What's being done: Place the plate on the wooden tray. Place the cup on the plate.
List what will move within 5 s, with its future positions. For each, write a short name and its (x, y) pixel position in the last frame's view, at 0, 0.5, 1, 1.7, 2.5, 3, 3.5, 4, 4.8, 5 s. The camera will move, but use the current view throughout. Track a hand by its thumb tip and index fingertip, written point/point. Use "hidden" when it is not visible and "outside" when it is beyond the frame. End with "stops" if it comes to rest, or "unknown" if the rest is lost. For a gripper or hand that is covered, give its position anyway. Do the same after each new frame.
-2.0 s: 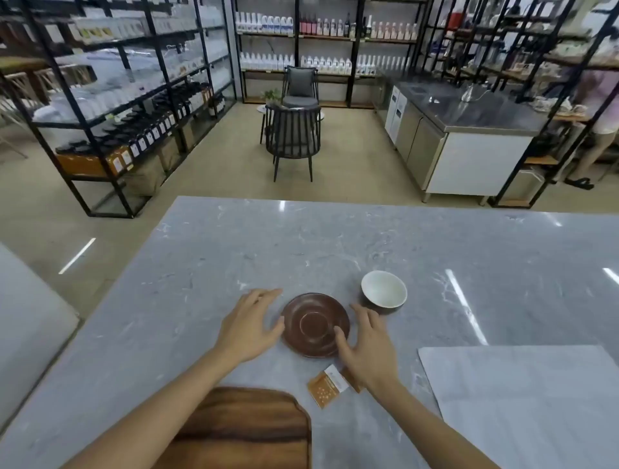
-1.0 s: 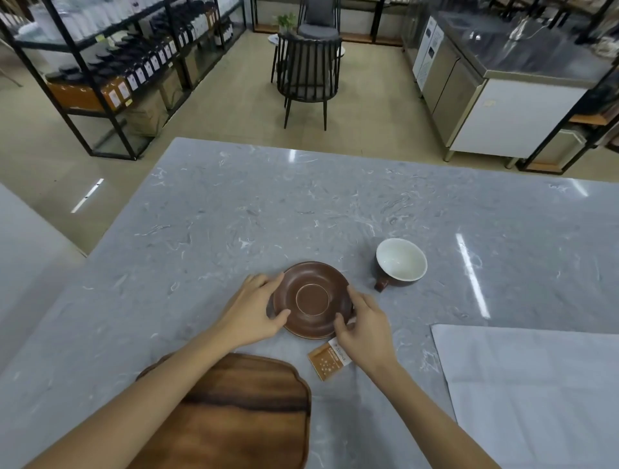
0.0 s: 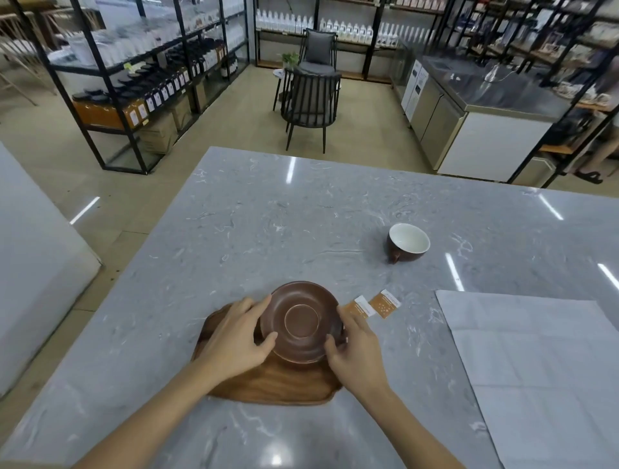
brown saucer plate: (302, 321) (288, 346) (288, 346) (287, 343) (287, 343) (279, 355) stops
brown cup with white interior: (407, 242) (407, 242) (407, 242) (407, 242) (407, 242) (407, 242) (407, 242) (408, 242) (399, 251) (397, 251)
left hand: (278, 329)/(267, 287) (260, 356)/(252, 314) (256, 369)/(249, 335) (252, 368)/(245, 335) (249, 354)/(247, 323) (315, 272)/(323, 263) (386, 242)/(386, 221) (391, 247)/(398, 226) (391, 254)/(395, 230) (390, 255)/(392, 230)
right hand: (330, 338)/(332, 304) (314, 362)/(324, 329) (312, 375)/(323, 348) (309, 374)/(319, 345) (323, 368)/(323, 350) (405, 316)/(394, 313) (409, 268)/(403, 267) (396, 255)/(393, 258) (392, 267)/(387, 269) (393, 267)/(386, 274)

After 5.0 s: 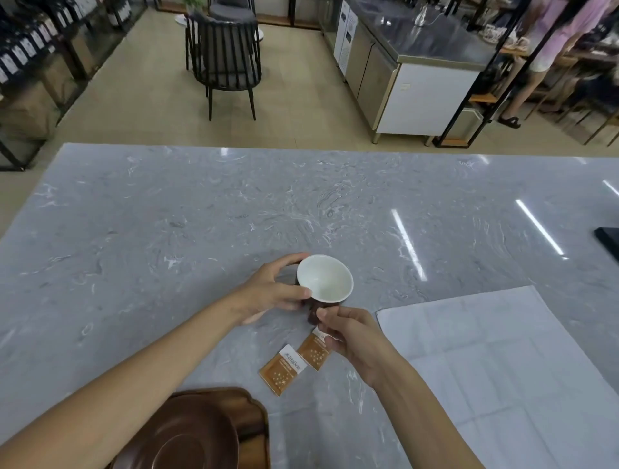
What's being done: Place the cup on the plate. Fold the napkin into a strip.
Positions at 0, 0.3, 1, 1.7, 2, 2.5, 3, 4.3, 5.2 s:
brown cup with white interior: (324, 281) (313, 294) (229, 398) outside outside outside outside outside outside
left hand: (313, 295)/(315, 256) (299, 313)/(299, 266) (204, 450)/(202, 367) outside/(120, 468) outside/(121, 465) outside outside/(127, 460) outside outside
right hand: (319, 311)/(312, 319) (310, 331)/(300, 337) (225, 466)/outside outside outside outside/(200, 433) outside/(184, 447) outside outside

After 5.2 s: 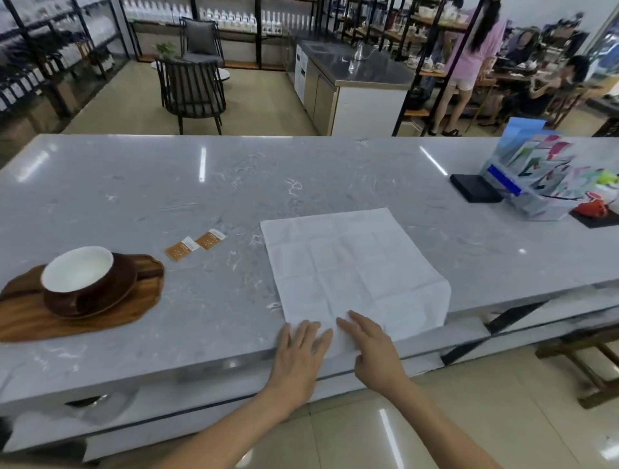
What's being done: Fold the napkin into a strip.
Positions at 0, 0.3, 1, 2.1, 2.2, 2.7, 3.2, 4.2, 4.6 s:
white cloth napkin: (348, 271) (350, 270) (331, 267) (275, 237) (273, 217) (303, 178) (320, 239) (318, 258) (318, 266)
left hand: (309, 372)/(325, 326) (321, 367)/(324, 345) (238, 300)/(250, 290) (186, 145)/(190, 139) (159, 116)/(163, 109) (129, 14)/(134, 17) (219, 115)/(217, 114) (233, 235)/(241, 227) (235, 291)/(245, 284)
right hand: (366, 357)/(343, 320) (355, 357)/(343, 320) (450, 320)/(436, 303) (407, 228)/(407, 230) (418, 198)/(417, 197) (504, 84)/(494, 90) (442, 117)/(438, 132) (408, 220)/(407, 219) (404, 280)/(401, 276)

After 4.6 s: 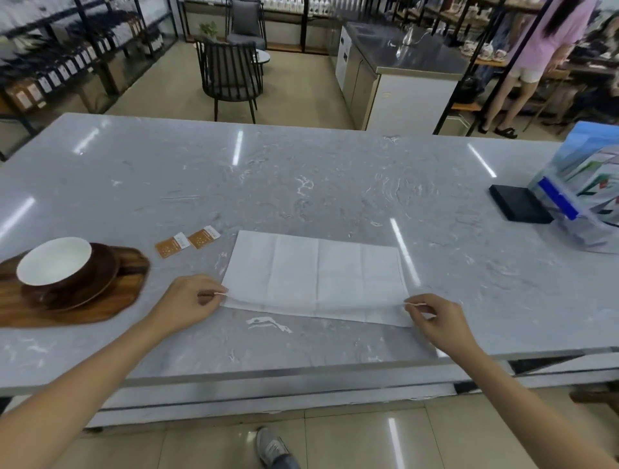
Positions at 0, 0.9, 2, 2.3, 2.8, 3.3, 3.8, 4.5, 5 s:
left hand: (217, 300)/(227, 293) (222, 303)/(225, 300) (215, 308)/(222, 305) (229, 300)/(215, 312) (235, 296)/(239, 263) (254, 286)/(257, 252) (287, 270)/(280, 240) (273, 252)/(267, 228) (265, 255)/(259, 233)
right hand: (409, 310)/(406, 306) (410, 330)/(405, 319) (414, 336)/(409, 324) (406, 308)/(416, 332) (398, 306)/(393, 283) (370, 291)/(370, 270) (320, 266)/(317, 246) (384, 269)/(390, 252) (392, 300)/(396, 281)

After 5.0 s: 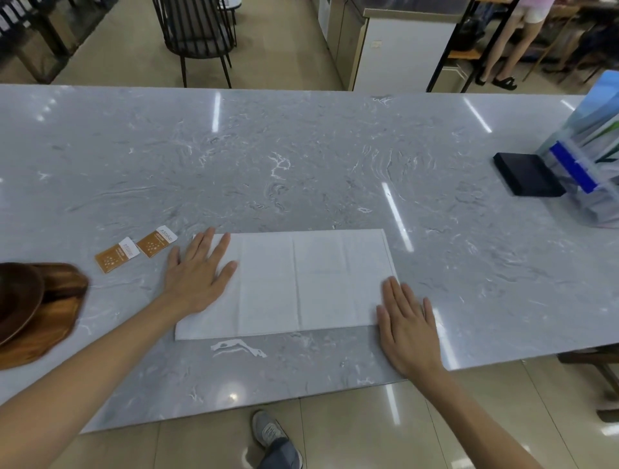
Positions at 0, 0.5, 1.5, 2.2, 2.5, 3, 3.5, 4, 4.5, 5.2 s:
white cloth napkin: (295, 282) (286, 273) (296, 284) (311, 268) (309, 264) (309, 260) (313, 255) (319, 264) (318, 305) (315, 303)
left hand: (231, 260)/(224, 232) (209, 309)/(204, 293) (261, 262)/(263, 263) (282, 192)/(279, 178) (276, 193)/(272, 179) (279, 187)/(278, 179) (278, 171)/(278, 165) (270, 183)/(276, 178) (257, 283)/(265, 278) (262, 359)/(267, 350)
right hand: (384, 309)/(388, 282) (352, 220)/(348, 204) (309, 215)/(310, 197) (323, 192)/(320, 176) (341, 190)/(340, 179) (338, 188)/(341, 180) (347, 172)/(346, 167) (374, 180)/(370, 179) (381, 278)/(378, 273) (379, 345)/(372, 338)

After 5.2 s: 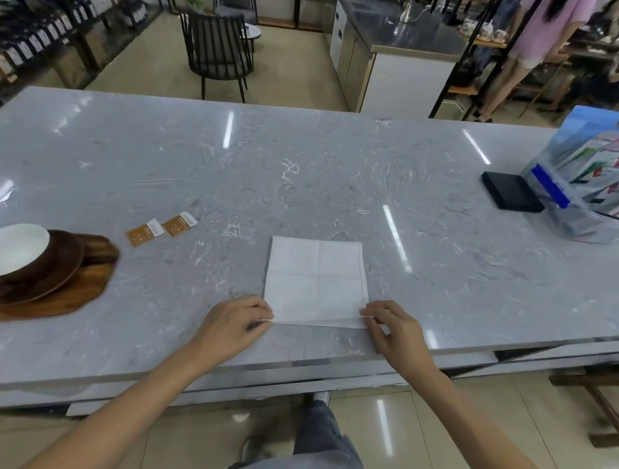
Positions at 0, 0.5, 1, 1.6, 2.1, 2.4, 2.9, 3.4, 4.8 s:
left hand: (268, 324)/(273, 318) (268, 322)/(278, 317) (308, 291)/(308, 263) (323, 286)/(306, 233) (320, 264)/(316, 239) (329, 288)/(325, 260) (295, 320)/(299, 312) (291, 321)/(293, 320) (291, 246)/(289, 237)
right hand: (371, 322)/(364, 315) (375, 333)/(367, 323) (350, 291)/(352, 270) (347, 260)/(352, 239) (348, 272)/(355, 247) (340, 290)/(349, 263) (362, 332)/(360, 320) (363, 336)/(364, 329) (358, 247)/(365, 245)

